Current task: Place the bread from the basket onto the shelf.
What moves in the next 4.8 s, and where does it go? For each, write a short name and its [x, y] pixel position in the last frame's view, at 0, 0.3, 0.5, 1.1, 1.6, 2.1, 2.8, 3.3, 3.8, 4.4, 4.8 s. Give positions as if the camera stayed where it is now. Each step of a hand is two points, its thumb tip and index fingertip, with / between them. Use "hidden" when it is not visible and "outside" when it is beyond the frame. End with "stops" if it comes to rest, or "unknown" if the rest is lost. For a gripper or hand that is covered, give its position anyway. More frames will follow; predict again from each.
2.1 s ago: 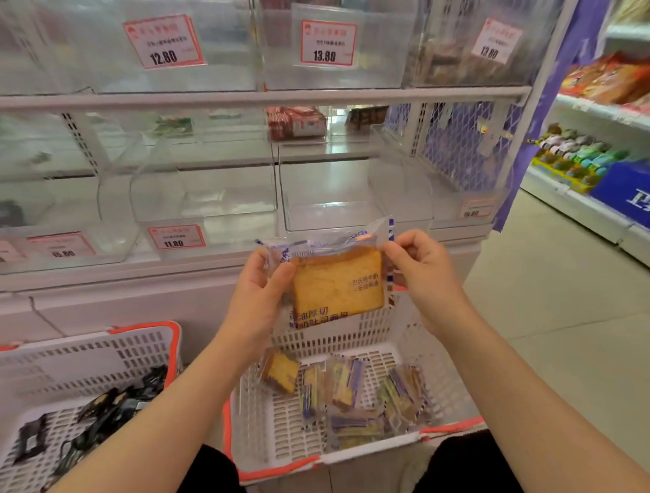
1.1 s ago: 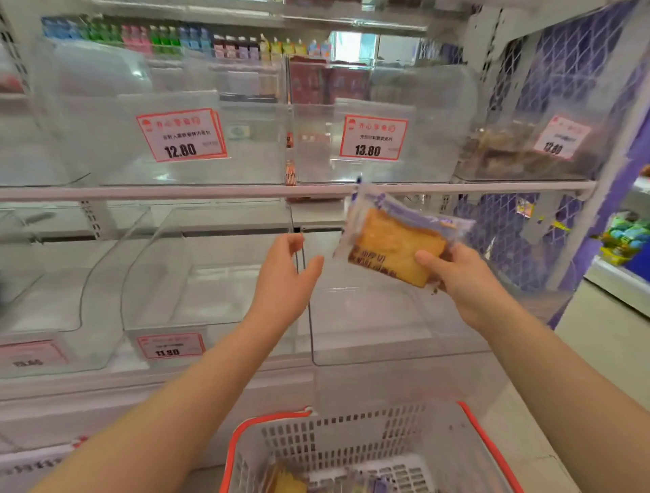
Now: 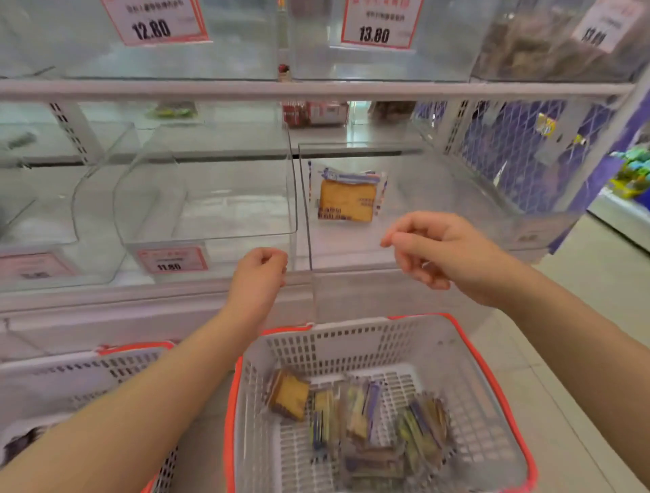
wrapped toast slice: [417, 435] [417, 435] [417, 435] [416, 437] [371, 400] [360, 374] [380, 322] [380, 227] [369, 212] [345, 212] [345, 212]
left hand: [281, 256]/[288, 260] [299, 365]/[304, 378] [316, 399]/[319, 404] [357, 435]/[358, 438] [368, 415]/[367, 374] [319, 350]/[335, 356] [314, 272]/[349, 278] [313, 161]/[353, 170] [317, 209]/[308, 201] [290, 267]/[301, 262] [309, 377]/[312, 378]
right hand: [386, 241]/[385, 246] [380, 401]/[387, 412] [410, 414]/[419, 431] [421, 455]/[425, 459] [383, 401]/[389, 409] [399, 374]/[380, 367] [442, 292]/[409, 298] [405, 242]/[405, 237] [378, 217]/[385, 209] [378, 221]/[375, 222] [379, 399]/[388, 415]

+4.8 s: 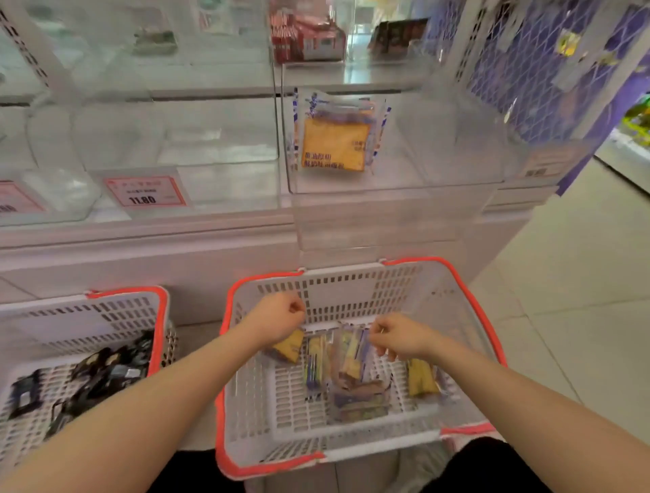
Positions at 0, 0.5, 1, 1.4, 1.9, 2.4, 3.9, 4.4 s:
wrapped toast slice: [359, 401] [359, 401] [349, 372] [354, 352] [357, 323] [352, 312] [351, 245] [379, 139]
left hand: [299, 313]/[302, 315] [319, 368]/[315, 374] [329, 379]/[316, 352] [333, 341]/[332, 345] [292, 290]/[306, 316] [309, 297]/[311, 295] [378, 175]/[375, 158] [321, 146]/[284, 125]
right hand: [368, 334]/[376, 347] [376, 388]/[368, 380] [357, 381]/[368, 378] [379, 354]/[384, 317] [386, 329]/[384, 335] [384, 320]/[385, 334] [364, 230]/[363, 202] [399, 135]/[413, 121]

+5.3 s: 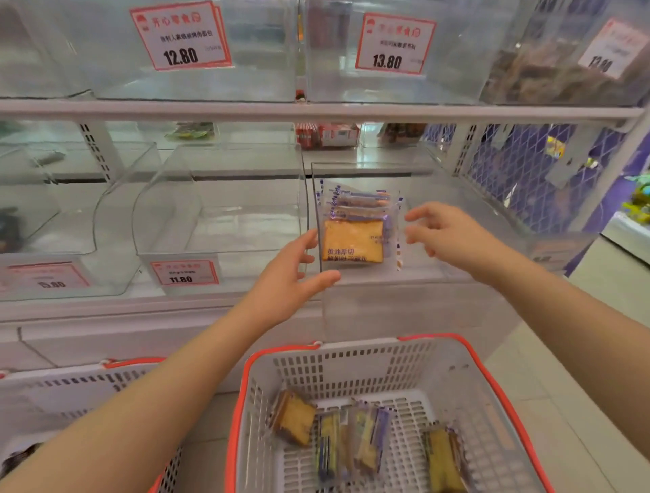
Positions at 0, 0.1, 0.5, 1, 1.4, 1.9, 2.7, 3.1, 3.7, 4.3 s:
wrapped toast slice: [329, 444] [329, 444] [329, 444] [329, 444] [330, 436] [364, 423] [369, 421] [368, 313] [402, 217] [380, 251]
left hand: [337, 271]/[320, 227] [330, 281]/[318, 250] [299, 402]/[298, 394] [303, 458]/[303, 449] [304, 449]/[303, 443] [347, 419]/[340, 395] [310, 354]/[335, 374] [356, 315]/[340, 291] [378, 180]/[397, 149] [349, 244]/[327, 231]
right hand: [402, 227]/[400, 220] [413, 258]/[409, 261] [379, 419]/[391, 432] [336, 470]/[345, 456] [331, 455]/[337, 455] [376, 383]/[363, 418] [432, 367]/[402, 368] [419, 323]/[413, 312] [403, 230]/[413, 209] [403, 264]/[413, 256]

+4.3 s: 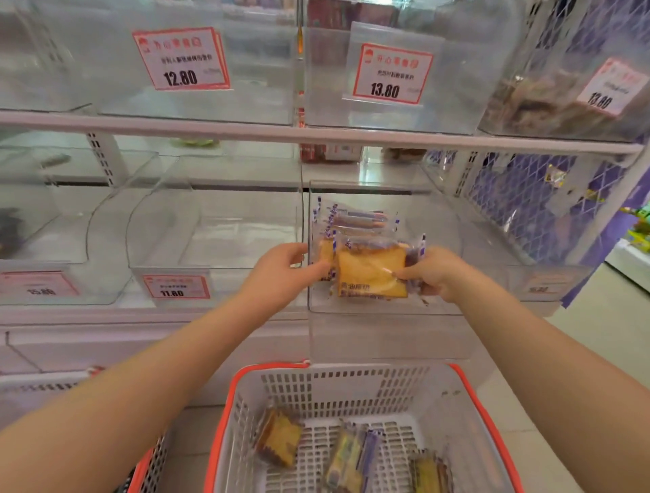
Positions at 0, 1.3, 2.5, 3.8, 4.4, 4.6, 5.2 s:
wrapped toast slice: [371, 268] [351, 287] [351, 287] [351, 287] [351, 287] hidden hidden
wrapped toast slice: [430, 474] [430, 474] [354, 436] [354, 332] [391, 244] [370, 276] [355, 290]
left hand: [338, 262]/[319, 247] [290, 440]/[293, 420] [353, 432]/[339, 410] [306, 292]/[297, 303] [338, 283]/[302, 249] [347, 328]/[332, 269] [322, 325]/[309, 277]
right hand: [395, 281]/[404, 273] [392, 479]/outside [395, 411]/[381, 401] [422, 314]/[422, 321] [408, 256]/[418, 229] [388, 283]/[394, 267] [394, 260]/[394, 267]

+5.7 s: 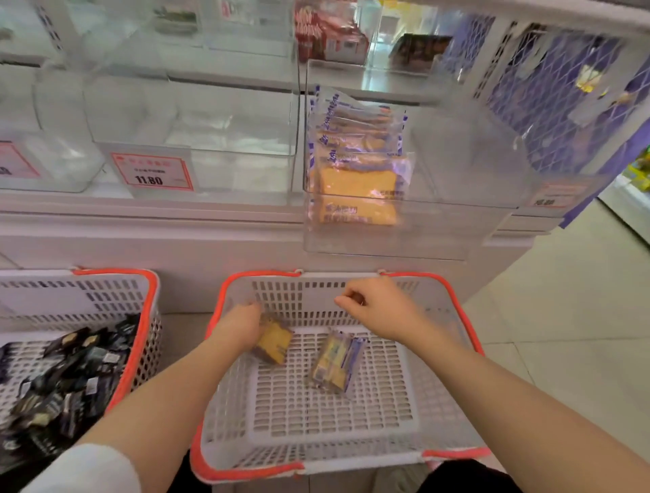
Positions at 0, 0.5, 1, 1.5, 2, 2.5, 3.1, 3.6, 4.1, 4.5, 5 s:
wrapped toast slice: [272, 340] [276, 336] [315, 346] [345, 301] [362, 284] [429, 140] [371, 196] [347, 200] [353, 205] stops
left hand: [263, 317]/[258, 306] [254, 344]/[253, 338] [295, 327]/[289, 329] [293, 273]/[304, 276] [306, 266]/[323, 269] [343, 144]/[344, 101] [338, 228]/[308, 174] [326, 217]/[309, 170] [304, 299]/[301, 285] [293, 344]/[287, 343] [287, 359]/[284, 358]
right hand: [336, 295]/[345, 309] [331, 321]/[334, 334] [332, 336]/[352, 337] [381, 275]/[378, 278] [428, 241]/[435, 249] [430, 173]/[452, 147] [385, 195]/[396, 186] [374, 190]/[390, 195] [376, 298]/[378, 304] [366, 374]/[372, 384] [344, 397]/[348, 404]

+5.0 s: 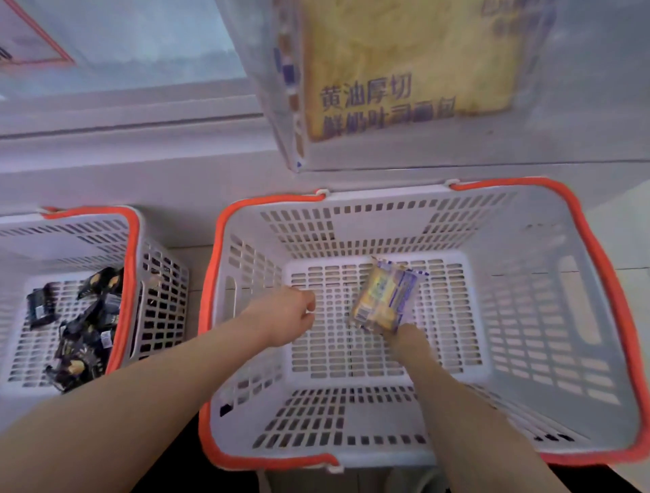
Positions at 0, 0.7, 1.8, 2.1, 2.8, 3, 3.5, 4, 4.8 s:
wrapped toast slice: [411, 56] [411, 56] [411, 56] [411, 56] [381, 66] [372, 87] outside outside hidden
wrapped toast slice: [386, 297] [382, 301] hidden hidden outside outside [436, 63] [420, 80] [396, 42]
left hand: [313, 309]/[311, 304] [388, 329]/[384, 267] unknown
right hand: [392, 337]/[396, 348] [398, 296]/[416, 338] unknown

